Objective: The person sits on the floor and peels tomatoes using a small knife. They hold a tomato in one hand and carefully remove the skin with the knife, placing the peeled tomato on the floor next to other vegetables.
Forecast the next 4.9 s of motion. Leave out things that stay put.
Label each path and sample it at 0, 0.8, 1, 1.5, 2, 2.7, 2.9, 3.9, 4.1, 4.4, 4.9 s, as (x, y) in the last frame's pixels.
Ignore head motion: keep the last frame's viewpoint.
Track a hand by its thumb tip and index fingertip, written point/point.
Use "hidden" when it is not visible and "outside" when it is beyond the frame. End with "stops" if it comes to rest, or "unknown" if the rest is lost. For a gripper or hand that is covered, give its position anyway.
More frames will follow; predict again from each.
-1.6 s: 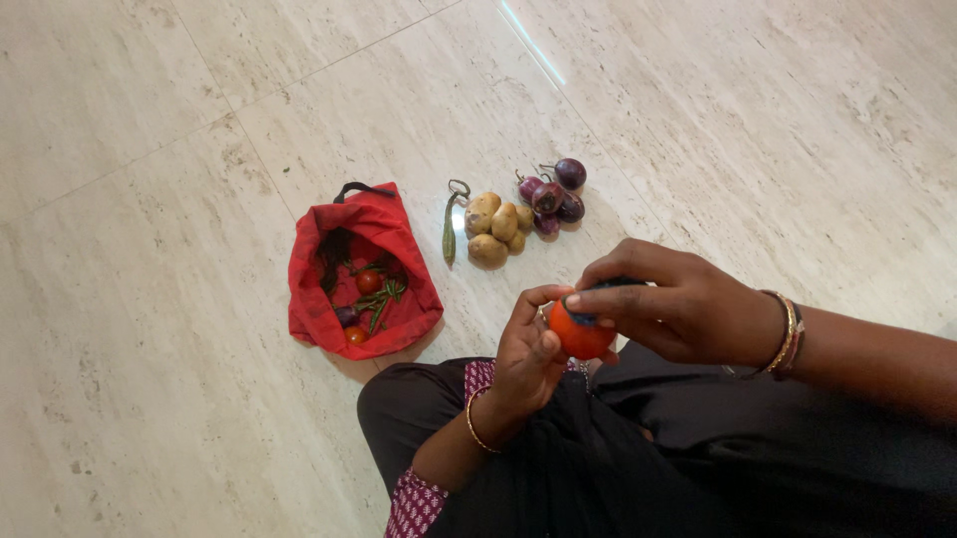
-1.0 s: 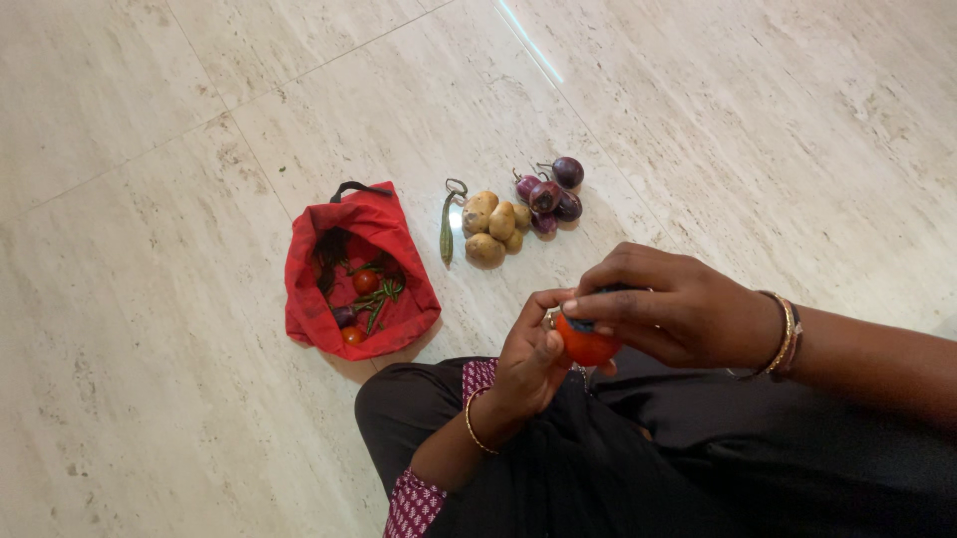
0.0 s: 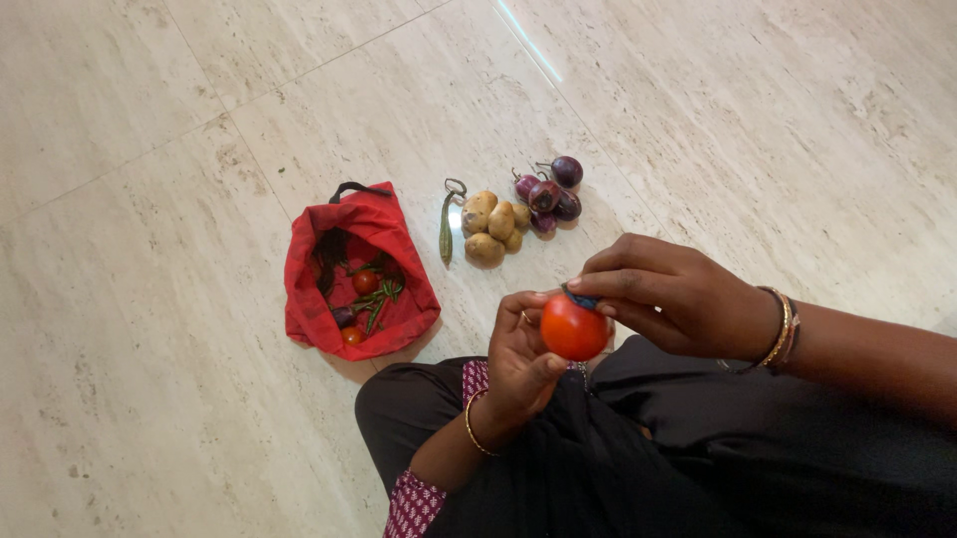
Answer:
red tomato: (574, 326) (563, 318) (538, 305) (588, 335) (549, 317) (541, 335) (540, 329) (569, 320) (584, 336) (563, 327) (575, 316)
small blue peeling tool: (585, 299) (596, 282) (592, 299) (589, 302) (587, 302) (583, 301) (579, 301) (569, 332) (575, 323) (577, 313) (564, 323)
left hand: (558, 359)/(544, 297) (554, 357)/(528, 295) (535, 342)/(509, 282) (581, 367)/(559, 307) (533, 346)/(523, 286) (497, 351)/(534, 301) (513, 359)/(515, 298) (553, 352)/(546, 294) (571, 366)/(554, 308) (554, 369)/(527, 305) (575, 351)/(557, 297)
right hand: (601, 317)/(574, 289) (601, 317)/(570, 303) (597, 328)/(564, 320) (595, 334)/(561, 315) (596, 330)/(560, 317) (594, 329)/(560, 308) (592, 331)/(558, 311) (591, 336)/(558, 317) (592, 332)/(560, 306) (594, 323)/(561, 301) (592, 341)/(562, 323)

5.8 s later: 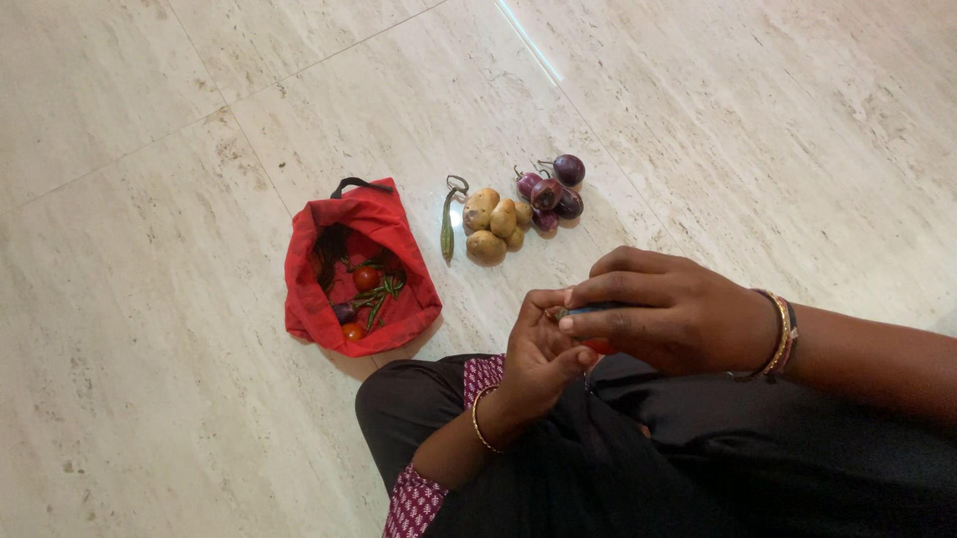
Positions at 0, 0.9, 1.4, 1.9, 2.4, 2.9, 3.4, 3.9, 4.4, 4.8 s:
red tomato: (597, 341) (605, 341) (557, 306) (569, 319) (591, 333) (549, 313) (565, 321) (577, 299) (564, 281) (586, 302)
small blue peeling tool: (588, 309) (596, 298) (594, 304) (584, 302) (589, 308) (591, 295) (582, 308) (577, 309) (578, 297) (584, 270)
left hand: (586, 352)/(573, 297) (597, 367)/(576, 302) (546, 337)/(530, 281) (568, 361)/(537, 298) (590, 362)/(564, 302) (514, 330)/(533, 282) (524, 319)/(560, 288) (585, 346)/(558, 294) (559, 310)/(552, 266) (588, 333)/(560, 284)
right hand: (597, 344)/(567, 323) (599, 336)/(570, 313) (597, 333)/(571, 319) (600, 324)/(573, 297) (597, 340)/(570, 315) (598, 324)/(567, 304) (600, 318)/(568, 298) (596, 338)/(564, 318) (601, 320)/(563, 298) (602, 280)/(574, 253)

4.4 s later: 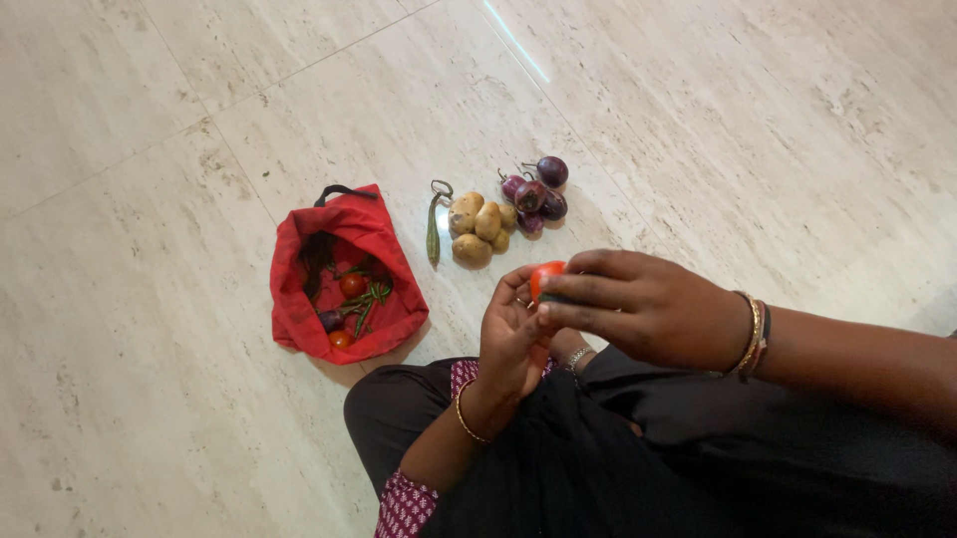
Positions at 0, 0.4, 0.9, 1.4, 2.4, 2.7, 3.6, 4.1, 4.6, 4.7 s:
red tomato: (550, 284) (572, 303) (568, 305) (565, 306) (467, 245) (439, 202) (465, 186) (480, 177) stops
small blue peeling tool: (562, 299) (569, 273) (556, 291) (575, 287) (603, 293) (624, 296) (671, 291) (662, 266) (611, 292) (599, 309)
left hand: (546, 313)/(540, 269) (576, 335)/(547, 287) (565, 323)/(538, 258) (584, 325)/(553, 270) (488, 263)/(457, 227) (449, 218)/(424, 184) (473, 186)/(473, 176) (393, 204)/(386, 196) (380, 295)/(367, 285) (372, 292)/(359, 279)
right hand: (586, 322)/(548, 300) (587, 282)/(559, 256) (584, 316)/(542, 295) (585, 311)/(561, 293) (616, 310)/(600, 292) (644, 312)/(622, 291) (689, 307)/(666, 285) (675, 287)/(654, 278) (616, 289)/(603, 281) (611, 307)/(597, 299)

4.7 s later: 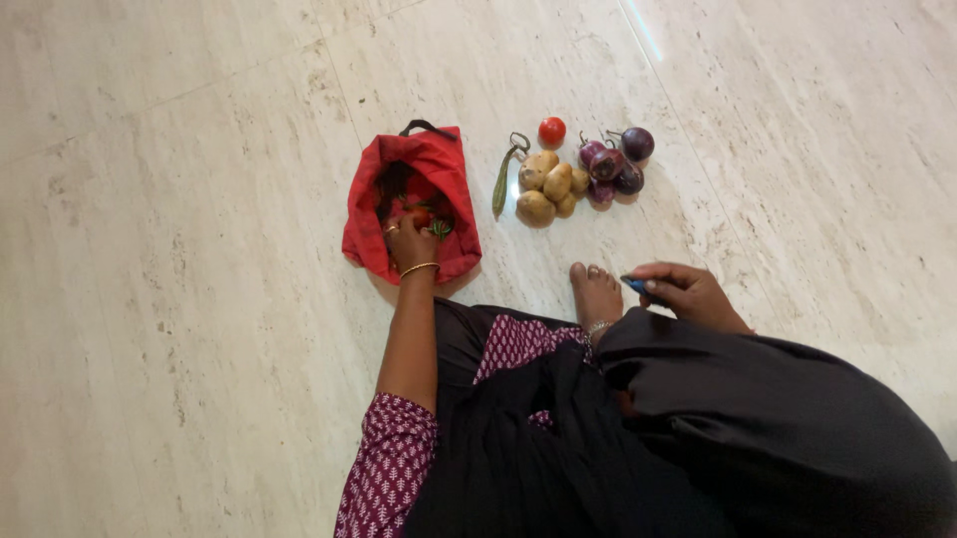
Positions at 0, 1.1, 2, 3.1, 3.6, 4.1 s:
orange tomato: (419, 218) (598, 206) (641, 233) (622, 205) (646, 197) (629, 249)
small blue peeling tool: (639, 285) (644, 275) (671, 186) (639, 149) (660, 190) (654, 219)
left hand: (423, 224)/(414, 209) (587, 217)/(584, 171) (634, 211)/(631, 148) (600, 196)/(606, 151) (618, 194)/(614, 140) (608, 233)/(576, 174)
right hand: (650, 285)/(638, 275) (658, 275)/(648, 268) (677, 199)/(687, 173) (652, 164)/(646, 140) (654, 204)/(647, 190) (638, 231)/(628, 221)

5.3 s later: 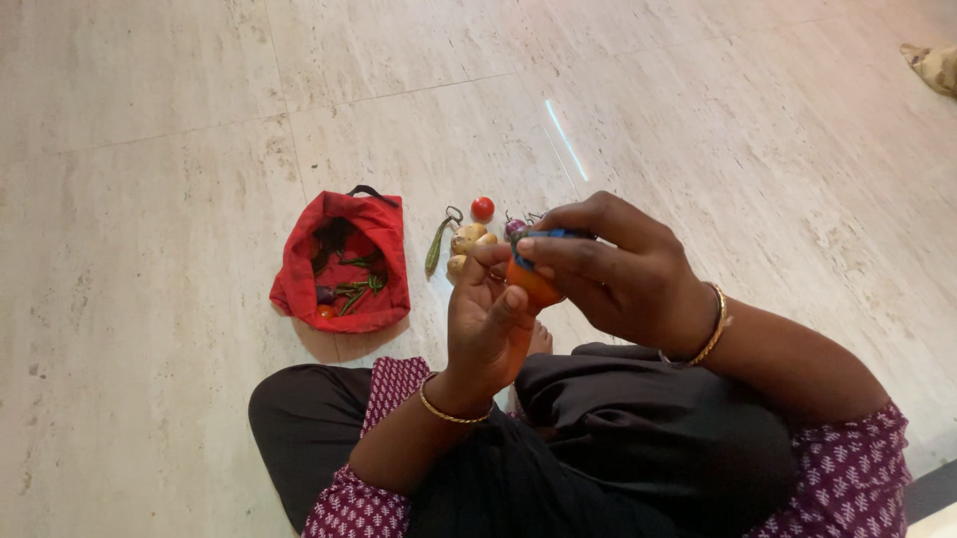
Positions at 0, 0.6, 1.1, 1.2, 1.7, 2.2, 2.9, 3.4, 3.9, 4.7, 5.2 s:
orange tomato: (535, 279) (549, 294) (566, 304) (557, 287) (572, 295) (538, 286) (535, 273) (527, 264) (528, 276) (542, 287) (551, 284)
small blue peeling tool: (541, 244) (558, 262) (565, 262) (566, 256) (582, 259) (582, 259) (560, 247) (554, 248) (562, 255) (565, 299) (560, 310)
left hand: (504, 290)/(514, 247) (514, 286)/(541, 256) (538, 305)/(552, 259) (543, 315)/(538, 256) (559, 327)/(537, 262) (524, 310)/(515, 245) (516, 299)/(510, 232) (516, 293)/(503, 237) (526, 313)/(503, 246) (530, 328)/(513, 265) (540, 328)/(518, 272)
right hand: (537, 269)/(523, 249) (549, 285)/(543, 266) (558, 286)/(552, 265) (565, 275)/(563, 250) (575, 284)/(572, 262) (566, 288)/(565, 271) (562, 274)/(554, 256) (556, 272)/(549, 257) (563, 278)/(561, 253) (554, 316)/(546, 300) (567, 316)/(563, 300)

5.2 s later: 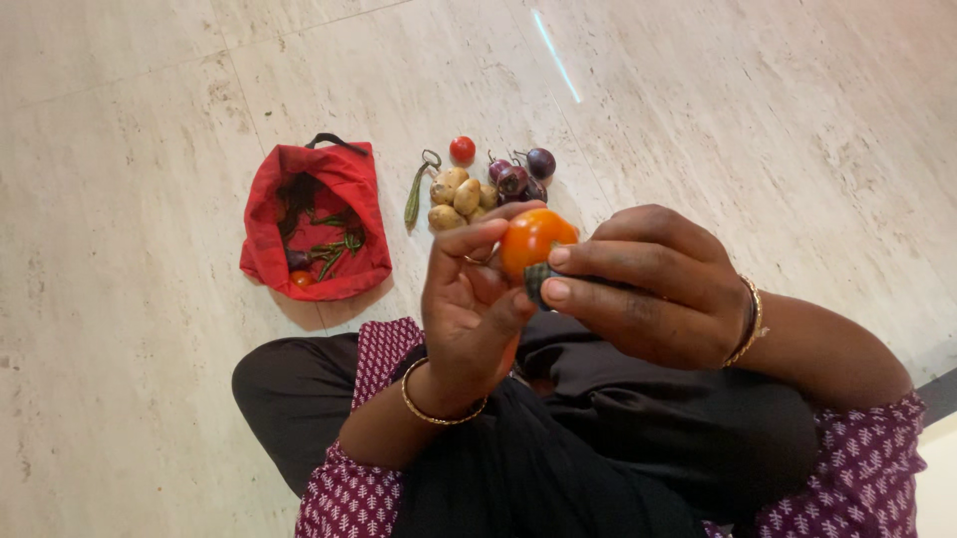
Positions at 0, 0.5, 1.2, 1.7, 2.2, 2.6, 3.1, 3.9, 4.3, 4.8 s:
orange tomato: (538, 247) (545, 272) (579, 319) (572, 304) (552, 293) (535, 292) (553, 316) (561, 358) stops
small blue peeling tool: (549, 282) (569, 310) (592, 310) (582, 320) (571, 318) (575, 321) (602, 348) (621, 394) (615, 410) (623, 380)
left hand: (528, 299)/(499, 234) (531, 328)/(505, 259) (563, 362)/(547, 286) (540, 350)/(535, 277) (548, 357)/(523, 252) (523, 347)/(509, 251) (533, 375)/(524, 264) (551, 413)/(526, 304) (556, 424)/(521, 304) (562, 419)/(531, 304)
right hand: (558, 285)/(552, 273) (578, 319)/(573, 311) (576, 333)/(581, 306) (580, 336)/(578, 322) (569, 330)/(569, 313) (578, 339)/(574, 324) (596, 380)/(594, 358) (632, 435)/(618, 424) (634, 441)/(617, 425) (620, 419)/(613, 390)

